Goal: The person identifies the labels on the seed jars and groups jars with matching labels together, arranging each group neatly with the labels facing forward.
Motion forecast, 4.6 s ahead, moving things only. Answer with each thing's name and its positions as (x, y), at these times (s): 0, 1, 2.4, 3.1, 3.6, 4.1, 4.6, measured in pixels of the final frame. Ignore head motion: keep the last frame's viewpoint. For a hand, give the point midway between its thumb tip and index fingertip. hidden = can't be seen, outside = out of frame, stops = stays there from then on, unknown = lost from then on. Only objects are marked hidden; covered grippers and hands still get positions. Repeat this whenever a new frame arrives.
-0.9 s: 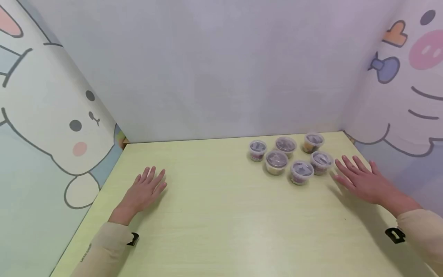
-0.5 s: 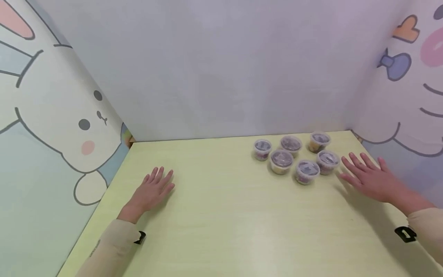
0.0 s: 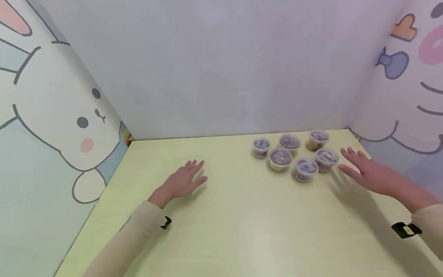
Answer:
seed jar with purple label: (305, 169) (305, 169) (305, 170) (285, 177) (265, 169) (246, 160) (245, 161)
left hand: (204, 172) (294, 177) (301, 176) (278, 186) (262, 177) (244, 165) (243, 164)
right hand: (346, 160) (323, 173) (316, 178) (296, 181) (272, 164) (256, 157) (253, 155)

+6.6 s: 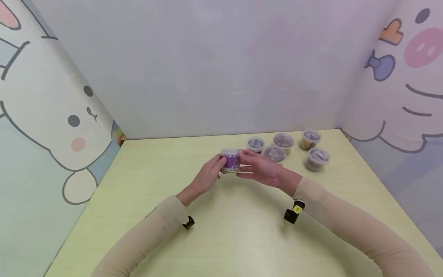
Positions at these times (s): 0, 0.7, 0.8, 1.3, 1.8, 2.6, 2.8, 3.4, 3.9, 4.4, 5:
seed jar with purple label: (230, 161) (229, 163) (229, 164) (228, 161) (226, 162) (226, 162) (224, 162) (198, 153) (190, 150) (191, 145) (192, 145)
left hand: (228, 159) (227, 157) (227, 157) (222, 151) (219, 151) (219, 153) (217, 152) (191, 145) (182, 142) stops
right hand: (238, 154) (238, 157) (238, 156) (235, 153) (234, 154) (234, 156) (231, 156) (204, 149) (194, 143) (193, 140) (195, 139)

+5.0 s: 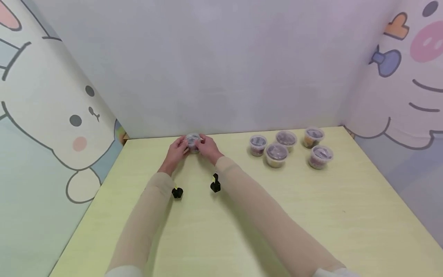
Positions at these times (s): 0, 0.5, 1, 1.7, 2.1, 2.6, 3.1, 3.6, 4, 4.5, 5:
seed jar with yellow label: (276, 155) (276, 155) (276, 155) (276, 155) (276, 155) (276, 155) (279, 157) (281, 157) (273, 154) (258, 152) (251, 153)
left hand: (184, 138) (184, 137) (212, 142) (199, 147) (228, 147) (270, 160) (274, 164) (277, 164) (267, 155) (252, 154) (242, 154)
right hand: (196, 137) (198, 136) (232, 145) (286, 150) (291, 148) (295, 151) (289, 154) (289, 151) (280, 150) (265, 146) (260, 145)

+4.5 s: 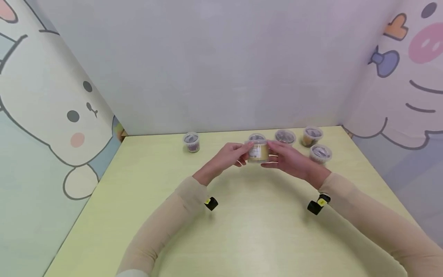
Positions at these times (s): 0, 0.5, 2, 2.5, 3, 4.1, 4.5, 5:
seed jar with yellow label: (258, 151) (251, 151) (221, 156) (196, 160) (189, 166) stops
left hand: (252, 152) (241, 153) (211, 149) (186, 152) (179, 160) (183, 139) (182, 137) (182, 132)
right hand: (265, 144) (259, 144) (229, 150) (202, 155) (192, 161) (197, 140) (196, 145) (197, 146)

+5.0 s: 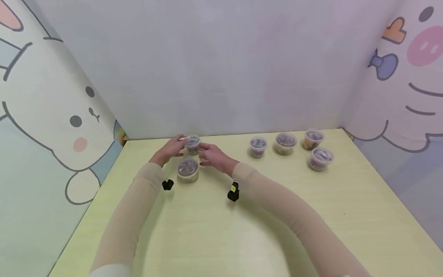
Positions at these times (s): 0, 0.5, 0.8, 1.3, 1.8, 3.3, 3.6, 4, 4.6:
seed jar with purple label: (258, 147) (258, 147) (258, 147) (257, 146) (257, 147) (246, 155) (243, 157) (242, 160) (242, 156)
left hand: (183, 136) (207, 127) (237, 134) (254, 140) (254, 141) (240, 144) (238, 147) stops
right hand: (198, 150) (234, 131) (260, 129) (263, 137) (262, 138) (251, 150) (248, 152) (248, 152) (247, 148)

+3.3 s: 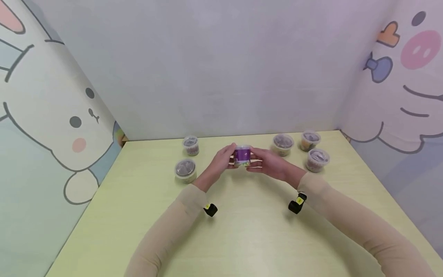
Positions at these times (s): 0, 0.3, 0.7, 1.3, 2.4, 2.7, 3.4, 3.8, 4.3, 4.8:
seed jar with purple label: (242, 155) (240, 158) (239, 160) (238, 156) (236, 156) (236, 156) (229, 150) (217, 144) (213, 142) (210, 143)
left hand: (237, 145) (236, 148) (234, 148) (234, 147) (229, 148) (228, 149) (223, 145) (212, 141) (206, 139) (205, 140)
right hand: (248, 151) (245, 153) (245, 153) (244, 149) (244, 150) (243, 149) (236, 146) (222, 141) (217, 139) (216, 139)

